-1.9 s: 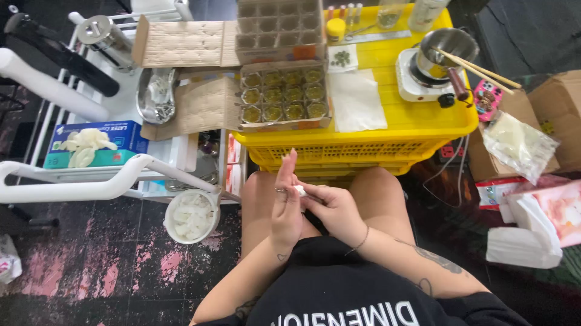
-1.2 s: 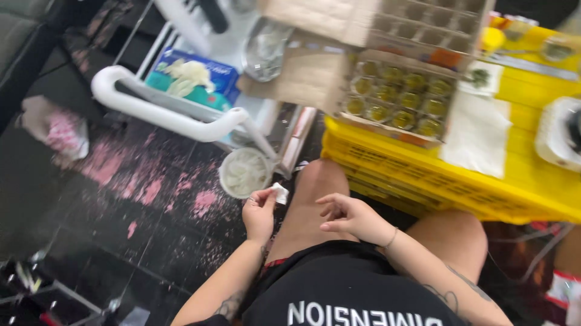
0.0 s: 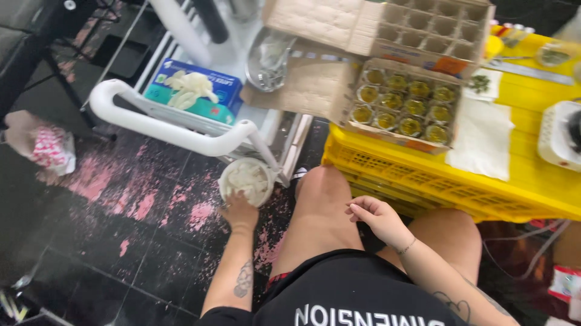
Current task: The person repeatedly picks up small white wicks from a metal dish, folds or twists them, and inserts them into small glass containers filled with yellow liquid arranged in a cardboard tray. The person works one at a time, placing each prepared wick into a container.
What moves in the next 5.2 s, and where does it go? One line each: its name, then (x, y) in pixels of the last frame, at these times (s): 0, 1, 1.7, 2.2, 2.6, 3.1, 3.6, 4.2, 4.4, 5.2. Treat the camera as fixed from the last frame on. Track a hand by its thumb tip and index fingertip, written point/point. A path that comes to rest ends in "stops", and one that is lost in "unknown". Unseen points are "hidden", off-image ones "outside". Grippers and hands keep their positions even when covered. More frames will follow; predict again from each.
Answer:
kidney-shaped metal dish of wicks: (270, 59) (270, 59) (270, 59) (270, 59) (259, 60) (266, 67) (292, 81) (410, 129) (444, 147) (502, 168)
left hand: (251, 206)/(240, 190) (457, 290)/(482, 265) (381, 156)/(382, 141) (256, 78)/(269, 84) (255, 86)/(253, 91) (258, 98)/(254, 101) (280, 127)/(280, 122) (337, 174)/(344, 158) (367, 190)/(371, 172) (453, 225)/(455, 218)
right hand: (355, 209)/(348, 206) (530, 220)/(453, 187) (485, 155)/(462, 160) (519, 151)/(479, 148) (522, 162)/(478, 154) (518, 162)/(476, 154) (519, 161)/(477, 155) (519, 162)/(496, 146) (525, 185)/(511, 153) (486, 213)/(504, 163)

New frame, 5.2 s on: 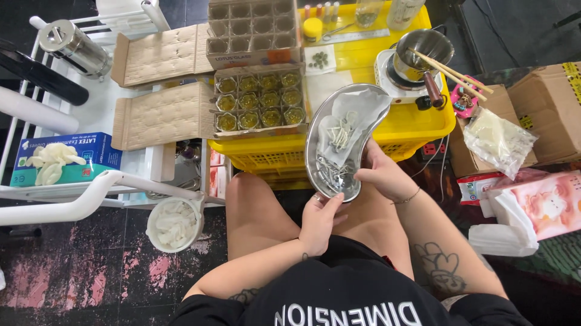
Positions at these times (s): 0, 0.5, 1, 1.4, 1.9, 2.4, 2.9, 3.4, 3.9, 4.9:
kidney-shaped metal dish of wicks: (340, 138) (350, 114) (340, 101) (336, 98) (342, 100) stops
small white wick with metal tab: hidden hidden hidden hidden hidden hidden hidden (330, 101) (349, 118) (347, 186)
left hand: (339, 196)/(341, 189) (363, 168)/(367, 171) (358, 142)/(361, 150) (350, 139)/(354, 147) (348, 148)/(350, 161) (338, 102)/(340, 99) (338, 106)/(336, 103) (339, 99)/(335, 100) (343, 118)/(343, 115) (337, 187)/(333, 182)
right hand: (356, 176)/(355, 127) (373, 146)/(355, 120) (363, 126)/(347, 110) (359, 121)/(349, 111) (381, 134)/(386, 120) (370, 175)/(373, 167) (367, 173)/(371, 167) (379, 148)/(383, 143) (375, 141)/(377, 125) (348, 193)/(351, 178)

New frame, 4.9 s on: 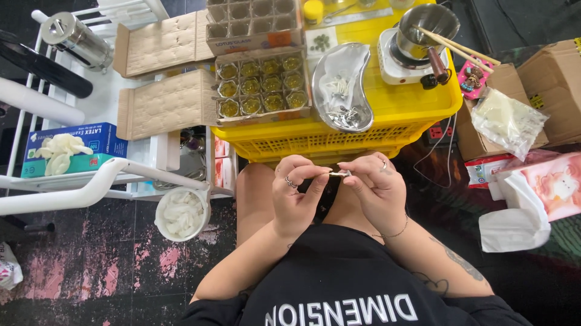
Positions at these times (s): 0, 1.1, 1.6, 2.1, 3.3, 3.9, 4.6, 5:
small white wick with metal tab: (339, 174) (341, 194) (338, 189) (335, 193) (326, 185) (318, 178) (281, 133) (262, 59)
left hand: (328, 175)/(324, 170) (331, 194)/(327, 189) (327, 182)/(323, 179) (329, 189)/(330, 185) (317, 182)/(314, 177) (308, 174)/(306, 167) (270, 129)/(266, 127) (253, 55)/(252, 55)
right hand: (341, 181)/(343, 166) (339, 211)/(346, 171) (361, 178)/(340, 196) (346, 198)/(330, 201) (337, 191)/(324, 193) (333, 185)/(319, 186) (333, 169)/(321, 167) (346, 175)/(346, 170)

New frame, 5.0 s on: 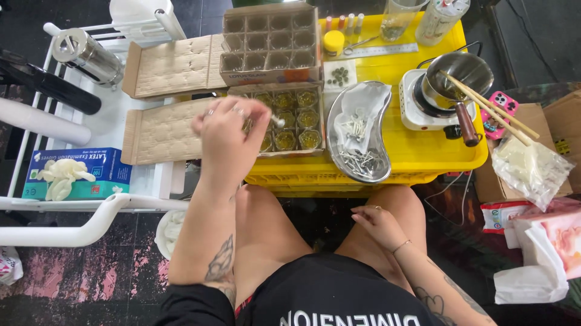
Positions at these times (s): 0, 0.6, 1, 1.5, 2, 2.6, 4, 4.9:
left hand: (267, 115)/(266, 116) (303, 90)/(301, 90) (305, 94)/(304, 94) (302, 95)/(302, 94) (303, 95)/(302, 95) (302, 98)/(301, 97) (295, 98)/(297, 98) (295, 99)/(296, 98)

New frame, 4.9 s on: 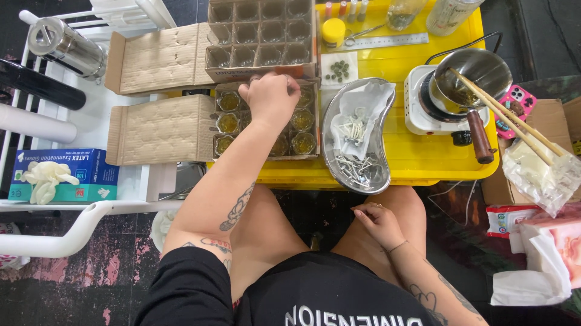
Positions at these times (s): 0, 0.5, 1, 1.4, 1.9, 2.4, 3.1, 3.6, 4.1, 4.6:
small white wick with metal tab: hidden hidden hidden hidden hidden hidden (365, 158) (359, 169) (357, 172) (354, 162)
left hand: (294, 94)/(295, 94) (295, 94)/(296, 93) (287, 93)/(284, 92) (305, 158)/(304, 151) (303, 183)/(302, 175) (303, 187)/(303, 181) (355, 178)/(345, 158) (356, 176)/(353, 167) (354, 180)/(350, 171) (343, 168)/(349, 162)
right hand: (356, 213)/(355, 210) (356, 213)/(354, 210) (356, 224)/(355, 220) (376, 211)/(375, 201) (368, 137)/(369, 124) (371, 135)/(373, 134) (373, 158)/(375, 156) (371, 170)/(374, 168) (368, 170)/(371, 165) (370, 169)/(366, 156)

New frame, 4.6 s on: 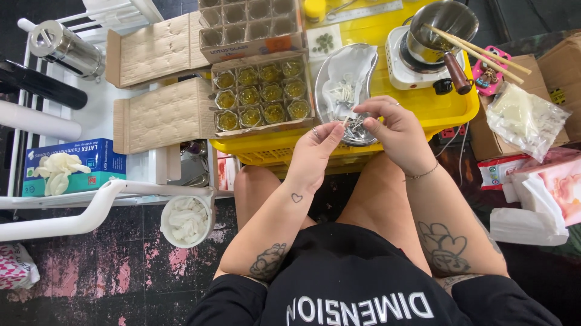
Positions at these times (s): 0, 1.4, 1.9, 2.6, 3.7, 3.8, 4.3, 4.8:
small white wick with metal tab: (348, 121) (340, 121) (345, 122) (317, 102) hidden hidden hidden hidden
left hand: (338, 129)/(343, 124) (335, 116)/(334, 106) (340, 125)/(341, 119) (312, 96)/(308, 95) (291, 96)/(289, 95) stops
right hand: (363, 123)/(357, 112) (349, 127)/(349, 124) (346, 135)/(347, 132) (380, 118)/(377, 101) (403, 176)/(391, 176) (401, 177)/(389, 178) (391, 183)/(381, 186) (389, 182)/(380, 186)

